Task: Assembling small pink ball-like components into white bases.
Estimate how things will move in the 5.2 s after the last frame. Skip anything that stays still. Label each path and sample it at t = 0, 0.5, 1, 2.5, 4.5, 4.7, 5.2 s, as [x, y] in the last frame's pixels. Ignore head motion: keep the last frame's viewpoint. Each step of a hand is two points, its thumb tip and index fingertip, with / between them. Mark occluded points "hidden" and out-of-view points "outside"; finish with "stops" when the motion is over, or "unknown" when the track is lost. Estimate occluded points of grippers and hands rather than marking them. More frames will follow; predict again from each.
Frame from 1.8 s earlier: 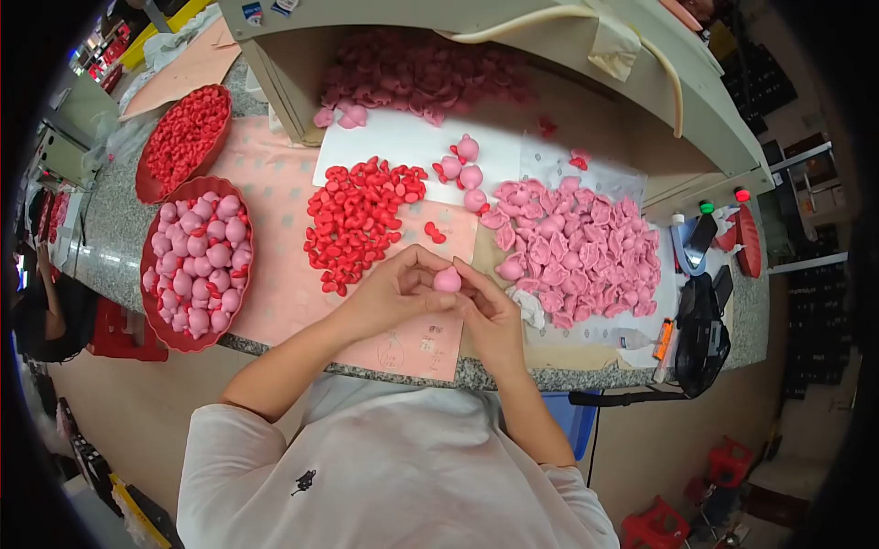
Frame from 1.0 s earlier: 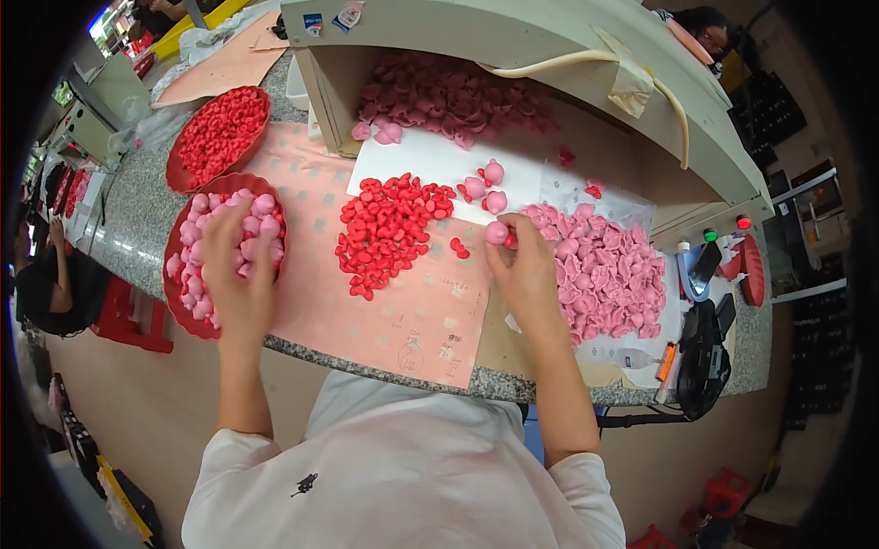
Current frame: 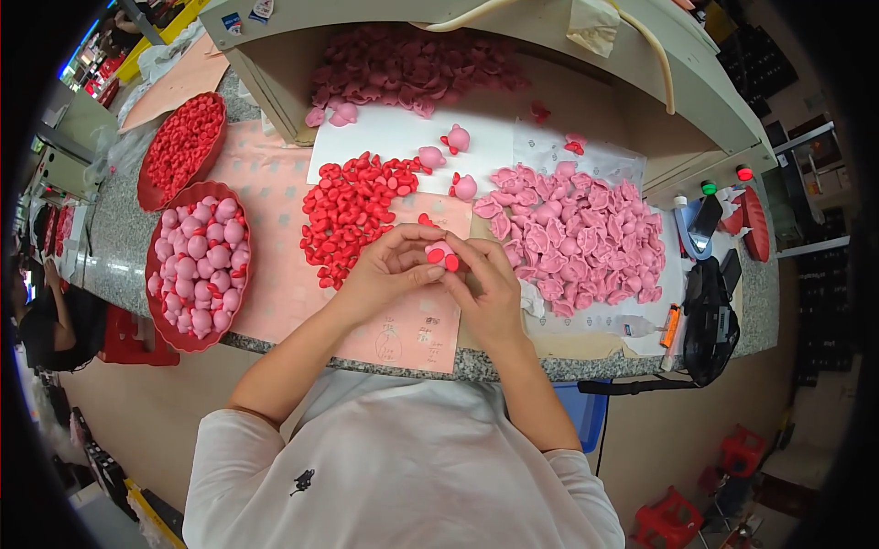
pink ball toy with red feet: [441, 255] [429, 262] [429, 273] [453, 275] [424, 283] [422, 277] [407, 256]
small translucent glue bottle: [635, 325] [635, 325] [629, 323] [486, 293] [468, 285] [466, 284] [489, 290]
left hand: [433, 269]/[438, 232] [436, 280]/[444, 249] [434, 288]/[441, 262] [449, 292]/[457, 259] [411, 286]/[423, 271] [416, 289]/[428, 266] [411, 272]/[418, 235]
right hand: [445, 280]/[452, 238] [631, 322]/[659, 324] [637, 324]/[650, 318] [469, 288]/[463, 271] [435, 287]/[429, 276] [434, 281]/[430, 265] [469, 300]/[483, 279]

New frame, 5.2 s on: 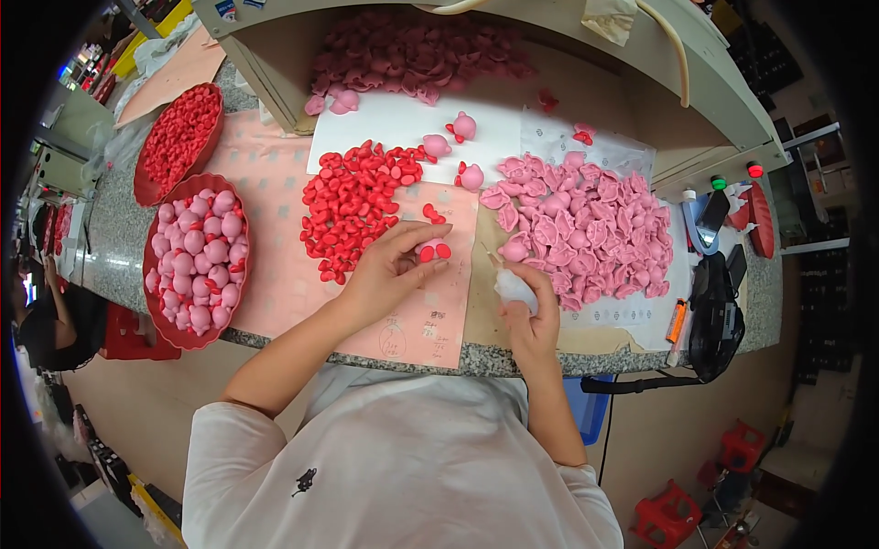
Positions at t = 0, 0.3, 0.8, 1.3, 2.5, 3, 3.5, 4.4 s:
pink ball toy with red feet: [433, 250] [451, 254] [468, 255] [472, 257] [478, 259] [477, 261] [479, 260] [463, 270]
small translucent glue bottle: [514, 287] [539, 291] [532, 295] [532, 297] [536, 303] [534, 306] [566, 291] [502, 271]
left hand: [438, 269]/[446, 229] [457, 270]/[466, 234] [472, 271]/[480, 234] [476, 274]/[485, 235] [483, 275]/[491, 237] [482, 276]/[491, 238] [475, 280]/[484, 235] [450, 271]/[462, 252]
right hand: [498, 299]/[513, 277] [527, 294]/[541, 278] [511, 302]/[537, 282] [507, 305]/[537, 283] [509, 311]/[543, 288] [505, 315]/[542, 290] [542, 283]/[555, 272] [478, 276]/[470, 261]

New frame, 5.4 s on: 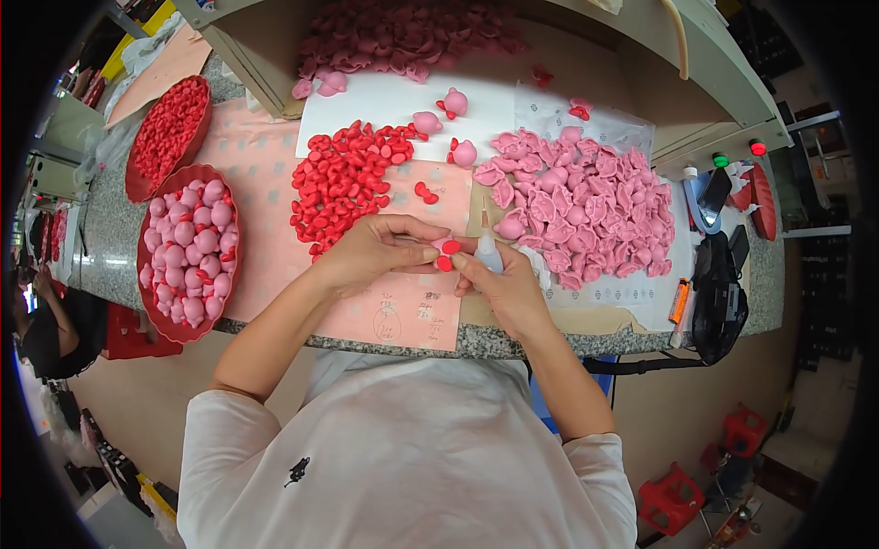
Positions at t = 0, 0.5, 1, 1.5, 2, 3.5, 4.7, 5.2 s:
pink ball toy with red feet: [446, 253] [441, 256] [443, 255] [443, 256] [442, 255] [438, 259] [402, 388] [437, 277]
small translucent glue bottle: [488, 253] [482, 255] [484, 255] [485, 255] [485, 254] [482, 257] [469, 402] [485, 285]
right hand: [457, 260]/[452, 244] [451, 261]/[447, 247] [452, 261]/[447, 247] [451, 261]/[448, 247] [452, 261]/[447, 247] [449, 263]/[445, 249] [414, 420]/[409, 362] [449, 287]/[445, 267]

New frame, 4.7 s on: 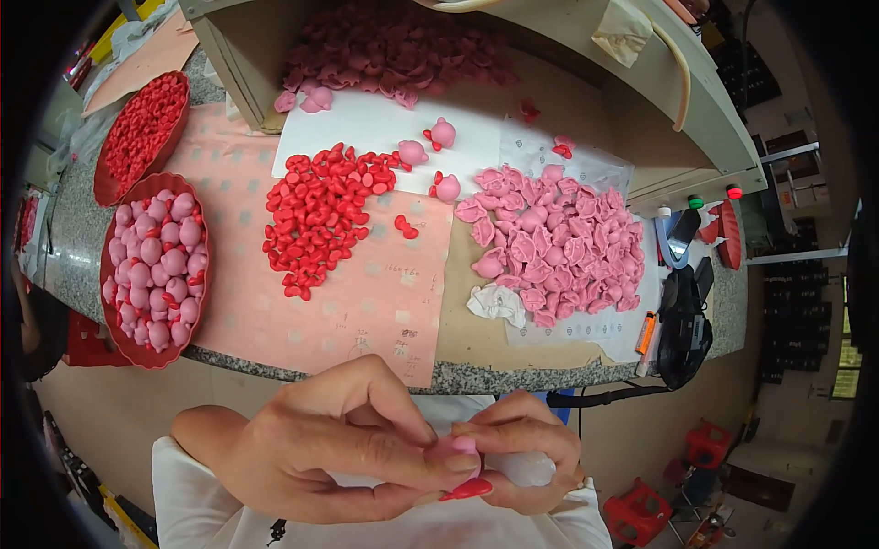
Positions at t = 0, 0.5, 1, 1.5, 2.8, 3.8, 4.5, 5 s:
pink ball toy with red feet: [459, 464] [461, 327] [444, 303] [445, 320] [420, 324] [431, 310] [459, 317] [454, 325]
small translucent glue bottle: [522, 468] [508, 334] [539, 330] [523, 365] [469, 354] [501, 342] [501, 341] [497, 350]
crumpled white tissue: [496, 305] [496, 305] [534, 329] [515, 380] [419, 376] [461, 359] [533, 340] [533, 340]
left hand: [418, 493]/[451, 478] [447, 340]/[463, 305] [434, 312]/[449, 277] [440, 330]/[453, 303] [414, 329]/[432, 310] [417, 311]/[440, 290] [448, 336]/[459, 303] [446, 341]/[454, 312]
right hand: [460, 485]/[461, 435] [472, 337]/[465, 313] [528, 319]/[541, 298] [501, 343]/[502, 325] [448, 349]/[440, 333] [478, 338]/[477, 318] [461, 342]/[476, 311] [462, 343]/[472, 318]

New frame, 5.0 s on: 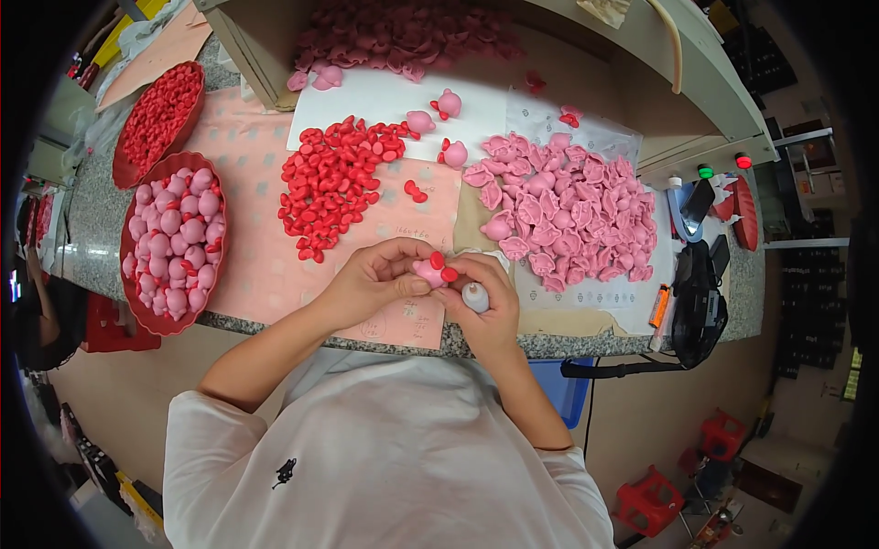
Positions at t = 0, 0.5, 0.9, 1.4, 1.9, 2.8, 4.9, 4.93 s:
pink ball toy with red feet: [433, 270] [444, 275] [448, 276] [435, 274] [438, 282] [444, 268] [468, 261] [466, 259]
small translucent glue bottle: [475, 296] [501, 280] [496, 286] [488, 289] [495, 290] [490, 289] [510, 287] [510, 285]
left hand: [424, 283]/[434, 258] [433, 273]/[451, 253] [435, 273]/[450, 258] [427, 275]/[445, 256] [430, 289]/[442, 267] [436, 280]/[448, 253] [460, 276]/[467, 245] [459, 276]/[466, 244]
right hand: [442, 290]/[450, 264] [467, 278]/[467, 258] [470, 287]/[468, 263] [456, 287]/[455, 265] [461, 291]/[458, 273] [452, 289]/[457, 253] [469, 281]/[484, 235] [469, 280]/[483, 236]

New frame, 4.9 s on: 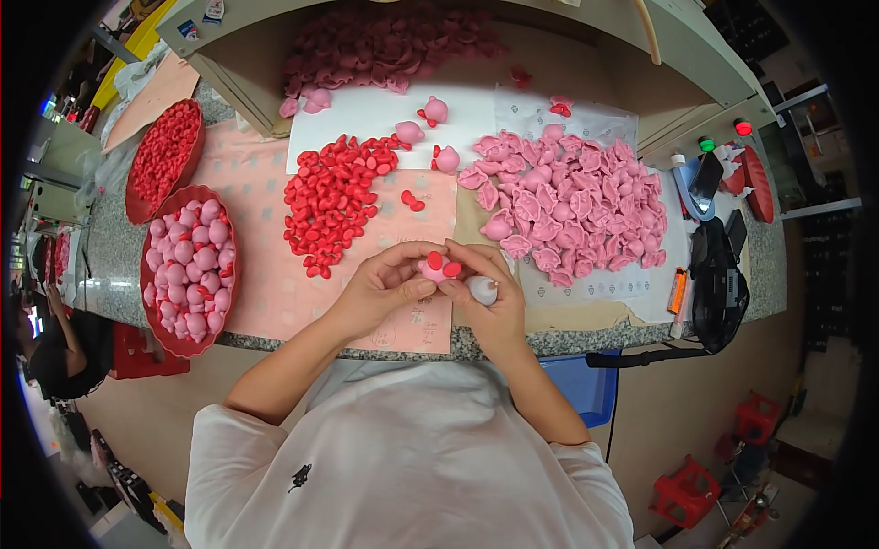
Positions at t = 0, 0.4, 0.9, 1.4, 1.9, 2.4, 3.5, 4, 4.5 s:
left hand: [429, 285]/[438, 253] [428, 285]/[435, 256] [433, 273]/[440, 261] [430, 278]/[434, 267] [419, 282]/[420, 271] [418, 286]/[420, 275] unknown
right hand: [441, 288]/[451, 244] [452, 279]/[454, 247] [461, 284]/[458, 252] [454, 284]/[449, 260] [441, 288]/[436, 264] stops

